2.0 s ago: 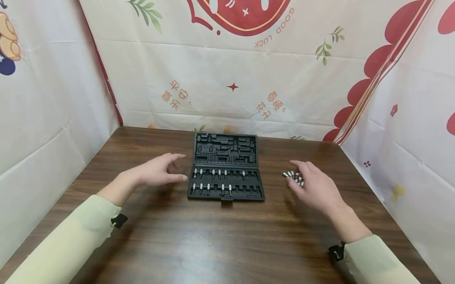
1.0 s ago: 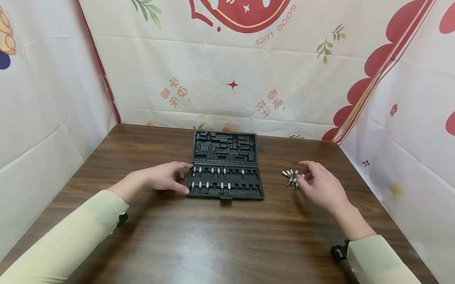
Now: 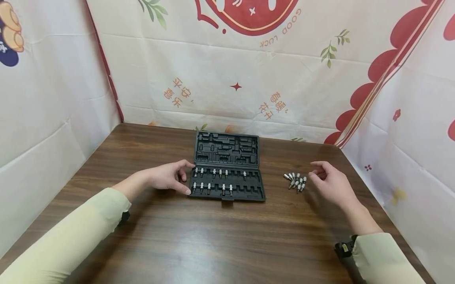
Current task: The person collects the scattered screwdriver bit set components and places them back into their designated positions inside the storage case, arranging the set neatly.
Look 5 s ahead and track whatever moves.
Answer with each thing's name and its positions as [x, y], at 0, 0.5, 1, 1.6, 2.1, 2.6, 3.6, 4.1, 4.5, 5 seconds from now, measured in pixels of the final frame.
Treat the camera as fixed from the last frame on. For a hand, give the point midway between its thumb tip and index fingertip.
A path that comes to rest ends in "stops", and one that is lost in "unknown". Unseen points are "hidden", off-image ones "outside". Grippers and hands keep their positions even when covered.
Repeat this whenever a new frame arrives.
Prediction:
silver screwdriver bit socket: [304, 180] [304, 180] [304, 180] [304, 180] [304, 180] [304, 180] [308, 181] [314, 180] [314, 172] [304, 169]
right hand: [317, 169] [322, 167] [324, 170] [320, 179] [314, 179] [312, 179] [316, 181] [320, 178] [320, 173] [311, 170]

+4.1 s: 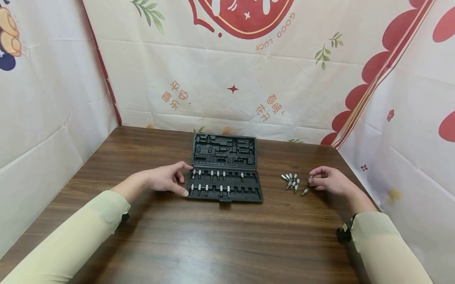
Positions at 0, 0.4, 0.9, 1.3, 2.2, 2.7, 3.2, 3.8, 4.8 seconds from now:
silver screwdriver bit socket: [311, 180] [310, 172] [301, 169] [294, 165] [268, 162] [250, 159] [228, 156] [216, 157] [210, 168]
right hand: [317, 178] [316, 173] [308, 170] [299, 167] [274, 164] [256, 160] [235, 157] [223, 158] [217, 170]

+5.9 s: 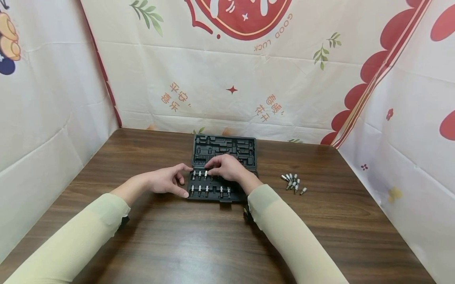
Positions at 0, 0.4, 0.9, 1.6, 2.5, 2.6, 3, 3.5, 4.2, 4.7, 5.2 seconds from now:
right hand: [213, 171] [214, 172] [213, 171] [212, 173] [213, 172] [213, 171] [217, 169] [216, 170] [255, 177] [258, 181] [277, 170]

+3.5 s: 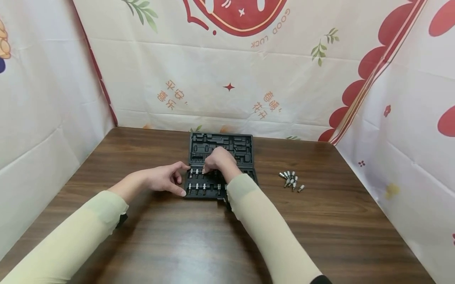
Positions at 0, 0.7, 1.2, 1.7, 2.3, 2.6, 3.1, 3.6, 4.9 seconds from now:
right hand: [213, 169] [253, 175] [256, 179] [275, 168] [301, 168] [307, 174] [309, 188] [308, 191] [312, 188]

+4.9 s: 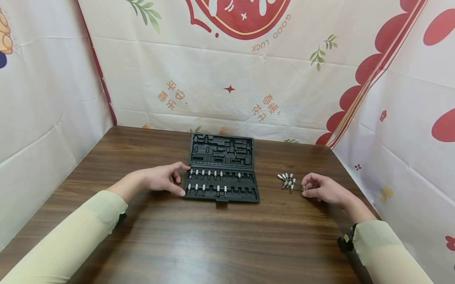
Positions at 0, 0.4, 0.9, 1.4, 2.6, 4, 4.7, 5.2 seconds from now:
silver screwdriver bit socket: [304, 188] [304, 181] [297, 170] [284, 165] [248, 165] [230, 170] [228, 173] [227, 173]
right hand: [309, 189] [312, 181] [304, 170] [291, 165] [255, 164] [236, 170] [235, 173] [235, 174]

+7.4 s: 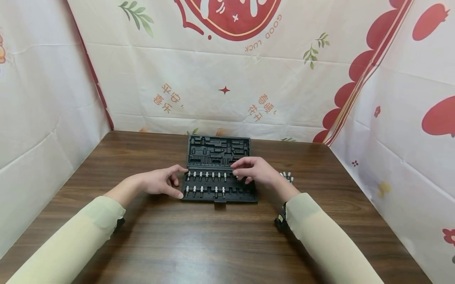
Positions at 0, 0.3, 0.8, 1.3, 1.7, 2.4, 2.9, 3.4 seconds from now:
right hand: [241, 170] [252, 168] [274, 168] [292, 172] [301, 177] stops

